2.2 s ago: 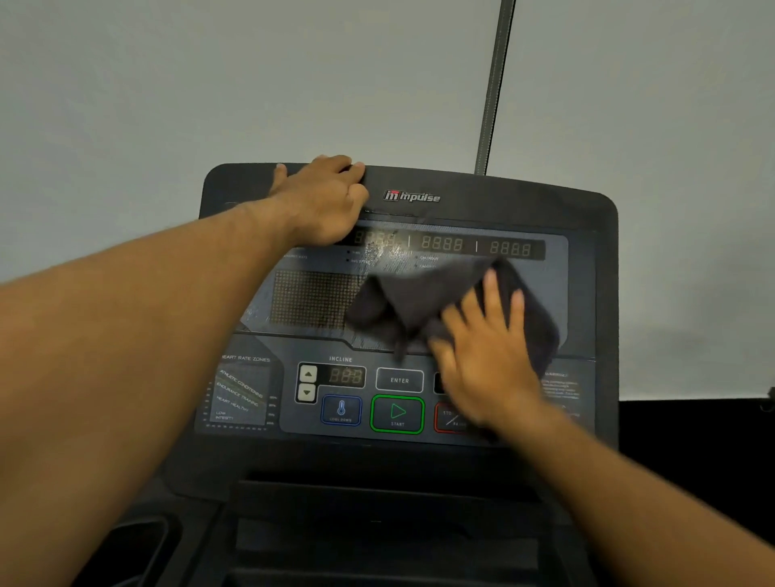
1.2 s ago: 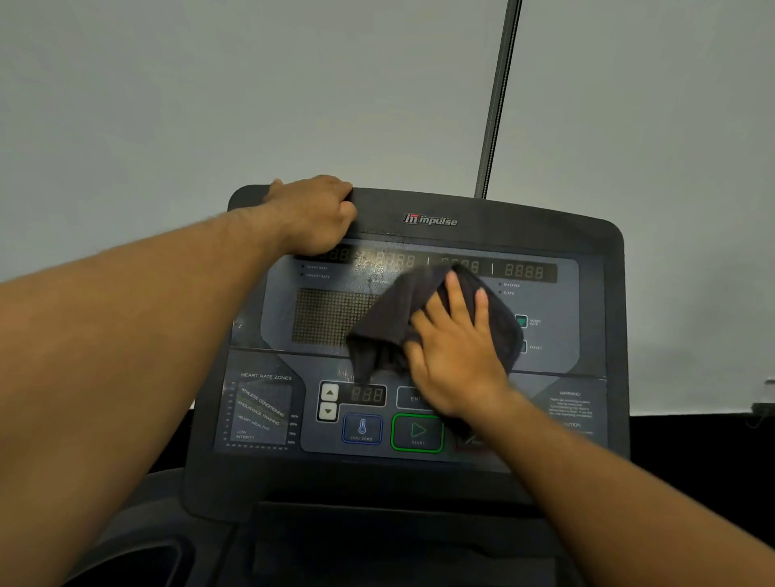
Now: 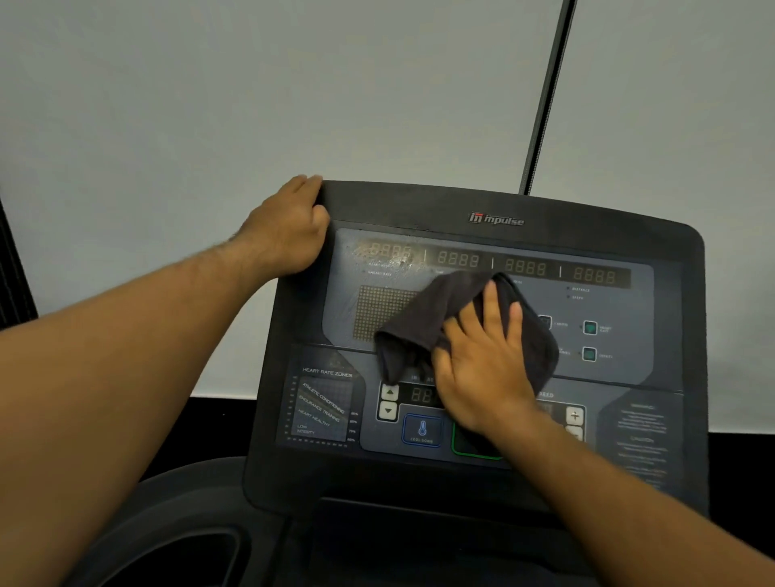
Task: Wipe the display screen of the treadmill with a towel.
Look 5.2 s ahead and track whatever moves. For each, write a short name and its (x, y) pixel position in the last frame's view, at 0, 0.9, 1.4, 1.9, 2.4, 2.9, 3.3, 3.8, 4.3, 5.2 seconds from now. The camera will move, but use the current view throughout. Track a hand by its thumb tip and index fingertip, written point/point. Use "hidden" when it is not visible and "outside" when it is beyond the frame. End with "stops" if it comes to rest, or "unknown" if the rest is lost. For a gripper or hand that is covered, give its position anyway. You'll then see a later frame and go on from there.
dark gray towel: (458, 321) (403, 243) (381, 276) (339, 267) (315, 351) (306, 424) (388, 331) (459, 404) (429, 449) (625, 386)
left hand: (319, 202)/(324, 202) (314, 204)/(317, 190) (280, 240)/(302, 235) (237, 246)/(253, 228) (226, 249)/(238, 226) (252, 267)/(267, 247) (277, 293)/(286, 267) (288, 299)/(288, 316) (309, 310)/(295, 298) (447, 328)/(429, 287)
right hand: (436, 332)/(435, 290) (378, 241)/(380, 202) (357, 277)/(354, 238) (314, 267)/(312, 230) (296, 391)/(284, 353) (289, 464)/(279, 415) (357, 352)/(353, 313) (456, 420)/(433, 378) (447, 495)/(424, 447) (621, 420)/(600, 369)

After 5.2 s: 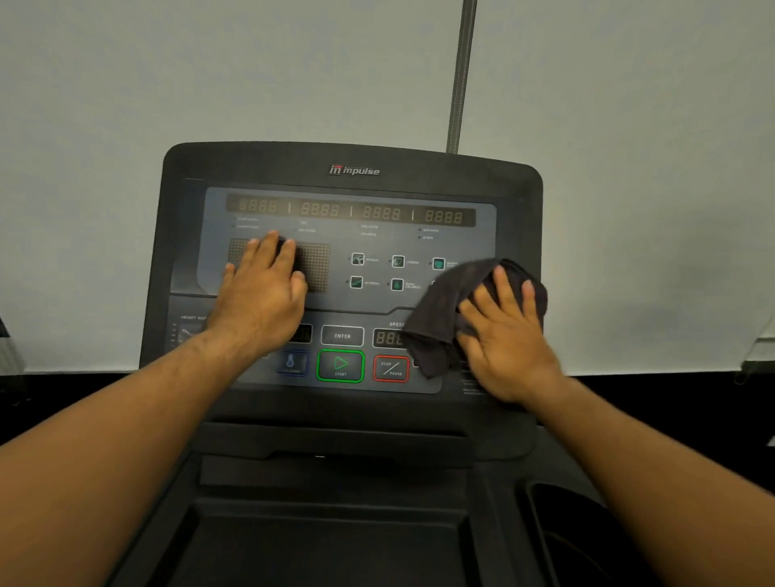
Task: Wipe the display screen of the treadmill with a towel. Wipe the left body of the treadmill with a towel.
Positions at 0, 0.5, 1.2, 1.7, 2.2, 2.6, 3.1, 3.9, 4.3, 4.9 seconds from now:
dark gray towel: (470, 312) (482, 260) (459, 409) (410, 425) (274, 479) outside outside outside outside outside
left hand: (300, 269)/(290, 236) (334, 285)/(326, 249) (441, 385)/(424, 344) (377, 381)/(378, 396) (157, 395)/(180, 392) outside outside outside outside unknown
right hand: (461, 341)/(454, 301) (467, 268)/(466, 237) (436, 349)/(445, 374) (401, 360)/(412, 388) (336, 426)/(321, 441) (104, 499)/(109, 502) outside outside outside outside

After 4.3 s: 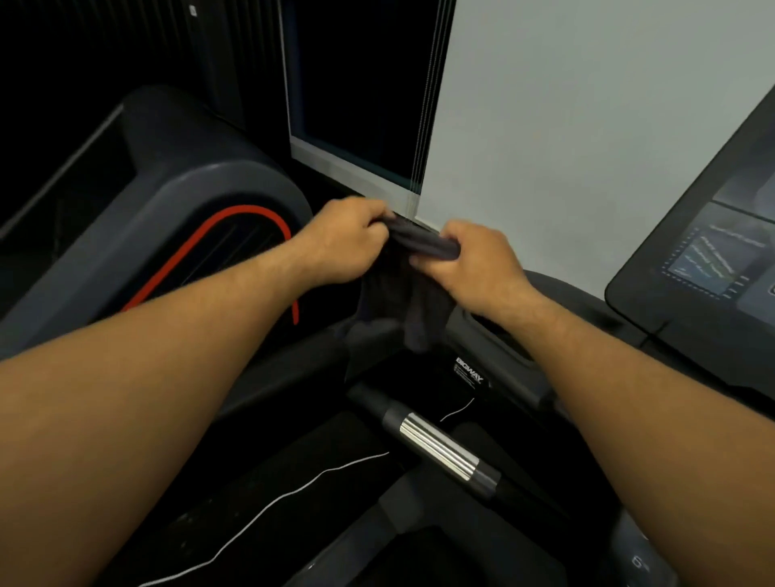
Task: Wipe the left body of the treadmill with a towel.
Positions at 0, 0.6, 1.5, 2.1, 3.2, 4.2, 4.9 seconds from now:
dark gray towel: (402, 290) (330, 340) (190, 387) (26, 444) (93, 467) (98, 492) (221, 430)
left hand: (374, 227)/(394, 232) (294, 320)/(301, 334) (174, 349)/(189, 370) (136, 338)/(162, 350) (128, 384)/(147, 404) (106, 410)/(131, 424) (104, 405)/(136, 418)
right hand: (411, 257)/(438, 260) (324, 373)/(341, 323) (197, 406)/(225, 388) (66, 463)/(110, 438) outside/(39, 496) (45, 480)/(107, 439) (172, 427)/(218, 407)

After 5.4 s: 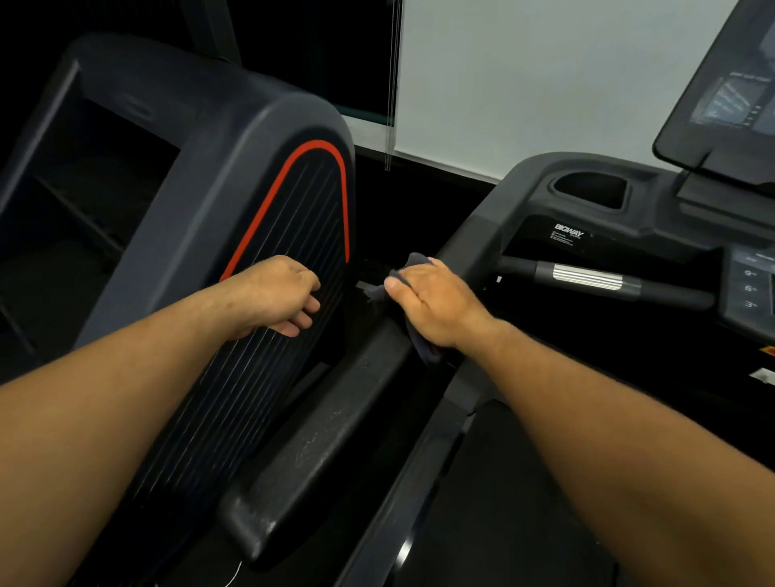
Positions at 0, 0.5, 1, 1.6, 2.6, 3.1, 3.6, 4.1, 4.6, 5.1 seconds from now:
dark gray towel: (412, 303) (247, 460) (267, 425) (357, 334) (250, 452) (336, 355) (254, 460) (391, 346) (530, 354) (716, 333)
left hand: (309, 278)/(322, 281) (285, 289)/(302, 294) (278, 301)/(295, 310) (292, 279)/(312, 287) (303, 286)/(324, 291) (281, 293)/(304, 295) (315, 305)/(335, 314) (363, 316)/(370, 284) (545, 289)/(545, 267) (656, 329)/(668, 334)
right hand: (389, 275)/(387, 298) (232, 503)/(244, 486) (233, 473)/(258, 464) (327, 343)/(356, 364) (194, 527)/(240, 525) (307, 376)/(321, 362) (271, 453)/(283, 448) (406, 306)/(393, 320) (572, 248)/(548, 276) outside

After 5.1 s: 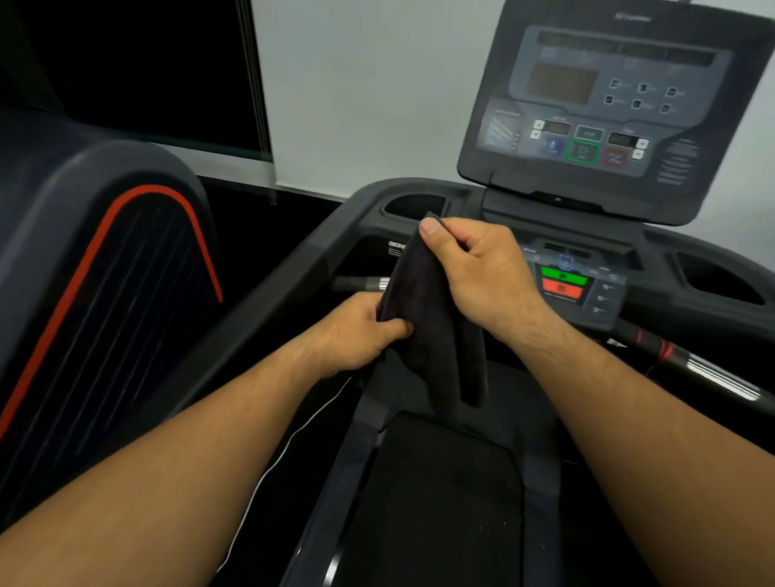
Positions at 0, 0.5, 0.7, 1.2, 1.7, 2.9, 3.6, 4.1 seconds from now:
dark gray towel: (434, 321) (422, 344) (416, 378) (643, 520) outside outside outside outside
left hand: (408, 325)/(416, 327) (383, 274)/(386, 286) (412, 291)/(416, 298) (632, 402)/(630, 421) outside outside outside outside
right hand: (433, 220)/(450, 266) (478, 299)/(481, 325) (489, 353)/(495, 362) outside unknown

